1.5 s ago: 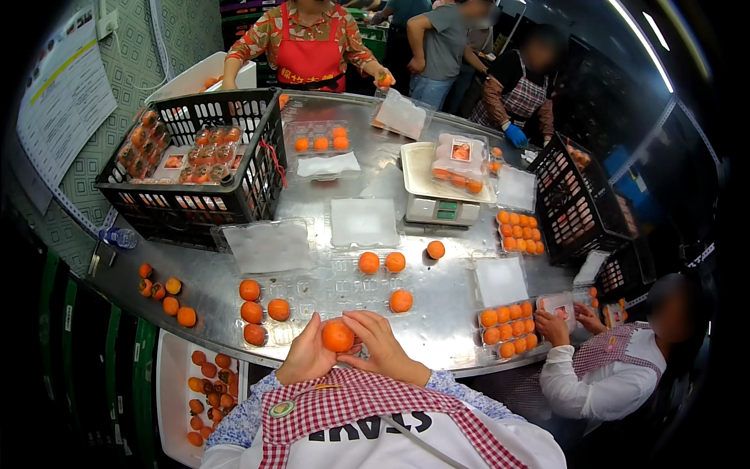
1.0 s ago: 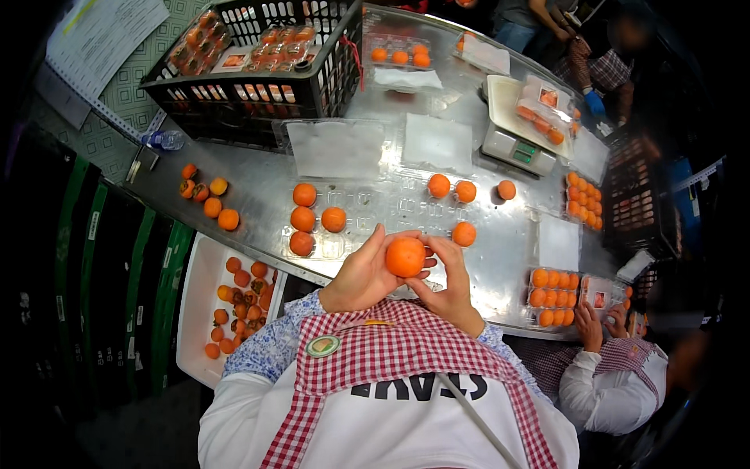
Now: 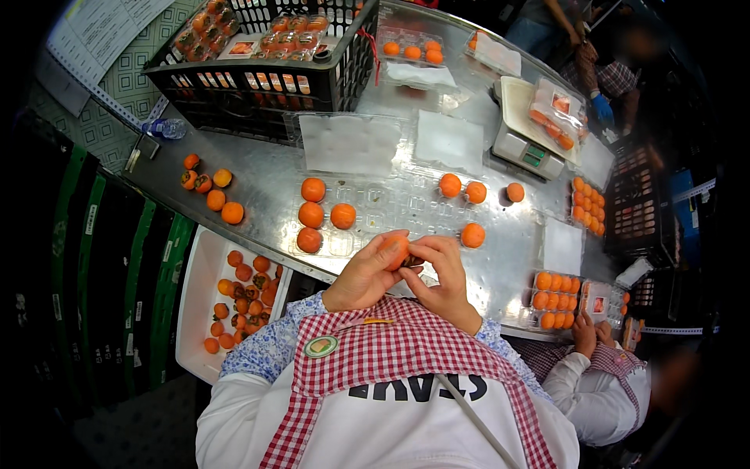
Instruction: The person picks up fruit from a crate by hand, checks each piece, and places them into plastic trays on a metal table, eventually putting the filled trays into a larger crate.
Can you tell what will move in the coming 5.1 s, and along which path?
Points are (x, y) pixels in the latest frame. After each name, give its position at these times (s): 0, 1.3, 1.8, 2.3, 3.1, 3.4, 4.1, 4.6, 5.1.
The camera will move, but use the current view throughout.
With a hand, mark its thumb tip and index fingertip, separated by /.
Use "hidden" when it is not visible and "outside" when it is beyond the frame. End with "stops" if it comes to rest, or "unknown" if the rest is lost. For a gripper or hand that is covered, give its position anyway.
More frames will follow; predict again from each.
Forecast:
orange persimmon: (397, 251) (237, 314) hidden hidden hidden hidden hidden hidden hidden
orange persimmon: (343, 216) (343, 216) (344, 213) (365, 226) (364, 247) (359, 247) hidden hidden (390, 258)
left hand: (390, 241)/(409, 233) (231, 299)/(232, 296) (243, 268)/(227, 266) (266, 248)/(262, 238) (368, 232)/(376, 228) (356, 218)/(366, 230) (383, 218)/(407, 216) (382, 225)/(402, 215) (379, 219)/(419, 232)
right hand: (405, 272)/(413, 246) (346, 232)/(340, 198) (346, 226)/(341, 197) (379, 228)/(359, 208) (386, 246)/(376, 258) (410, 245)/(407, 230) (359, 242)/(368, 205) (359, 237)/(370, 201) (435, 230)/(443, 205)

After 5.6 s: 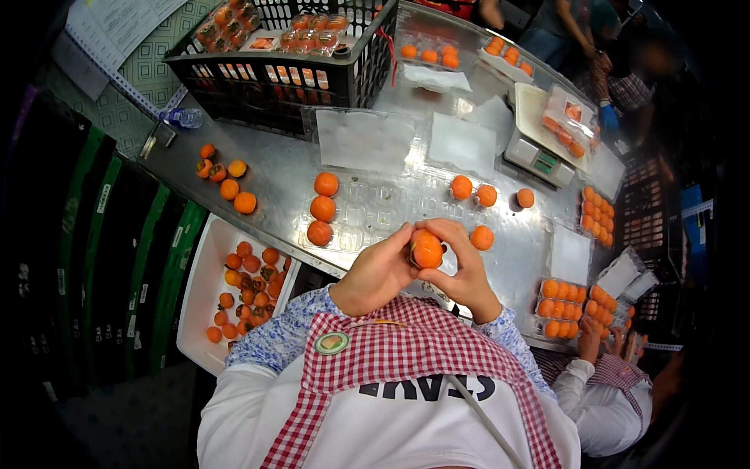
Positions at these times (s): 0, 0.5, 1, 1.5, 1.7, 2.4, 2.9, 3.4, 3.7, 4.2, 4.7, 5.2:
orange persimmon: (425, 250) (435, 244) (435, 240) (281, 259) (238, 277) hidden hidden hidden hidden hidden hidden hidden
reddish-orange persimmon: (319, 233) (319, 233) (319, 233) (319, 233) (319, 233) (319, 233) (319, 233) (319, 235) (311, 237) (333, 233) (350, 244) (369, 250)
left hand: (404, 225)/(432, 225) (410, 229)/(431, 223) (400, 224)/(427, 225) (267, 252)/(279, 245) (236, 264)/(234, 264) (247, 265)/(233, 256) (255, 263)/(246, 253) (272, 245)/(270, 236) (290, 243)/(295, 232) (307, 236)/(318, 220) (356, 258)/(350, 221) (349, 236)/(378, 223)
right hand: (417, 277)/(426, 226) (442, 256)/(438, 219) (443, 249)/(432, 221) (386, 257)/(384, 235) (363, 259)/(358, 246) (333, 247)/(309, 224) (330, 234)/(309, 237) (331, 243)/(309, 230) (318, 239)/(311, 221) (352, 223)/(331, 224) (369, 238)/(367, 236) (422, 239)/(414, 248)

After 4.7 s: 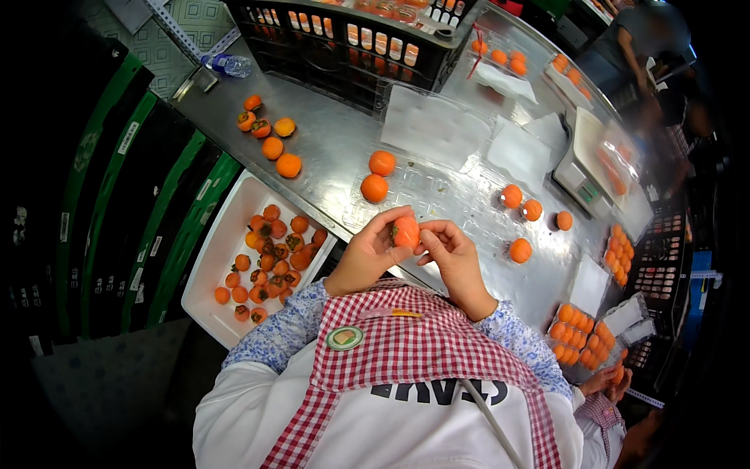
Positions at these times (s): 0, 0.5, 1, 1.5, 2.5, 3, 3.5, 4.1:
reddish-orange persimmon: (405, 233) (424, 244) (436, 254) (439, 263) (433, 268) (443, 264) (441, 260) (456, 257)
left hand: (410, 249)/(408, 209) (407, 226)/(438, 217) (421, 231)/(452, 225) (428, 243)/(447, 241) (422, 245)/(441, 254) (434, 245)/(455, 245) (434, 241)/(456, 242) (441, 242)/(464, 235)
right hand: (427, 231)/(421, 228) (476, 243)/(465, 249) (456, 271)/(474, 246) (427, 285)/(451, 246) (429, 290)/(441, 249) (441, 284)/(458, 246) (451, 277)/(467, 249) (451, 278)/(471, 246)

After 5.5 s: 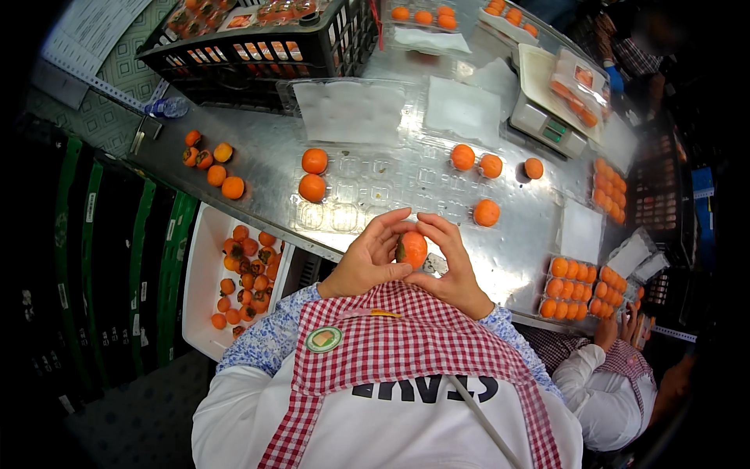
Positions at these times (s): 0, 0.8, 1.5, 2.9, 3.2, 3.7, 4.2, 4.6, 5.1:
reddish-orange persimmon: (411, 250) (410, 252) (428, 251) (531, 197) (526, 192) (532, 189) stops
left hand: (408, 268)/(407, 211) (401, 227)/(423, 219) (415, 248)/(437, 208) (454, 218)/(466, 226) (402, 211)/(413, 212) (316, 196)/(326, 205) (307, 179)/(288, 161) (315, 206)/(301, 176) (324, 207)/(306, 174)
right hand: (403, 283)/(418, 224) (405, 275)/(416, 232) (417, 261)/(440, 210) (515, 198)/(538, 193) (512, 192)/(535, 188) (533, 210)/(532, 209) (436, 223)/(433, 214) (420, 228)/(418, 211) (403, 238)/(400, 229)

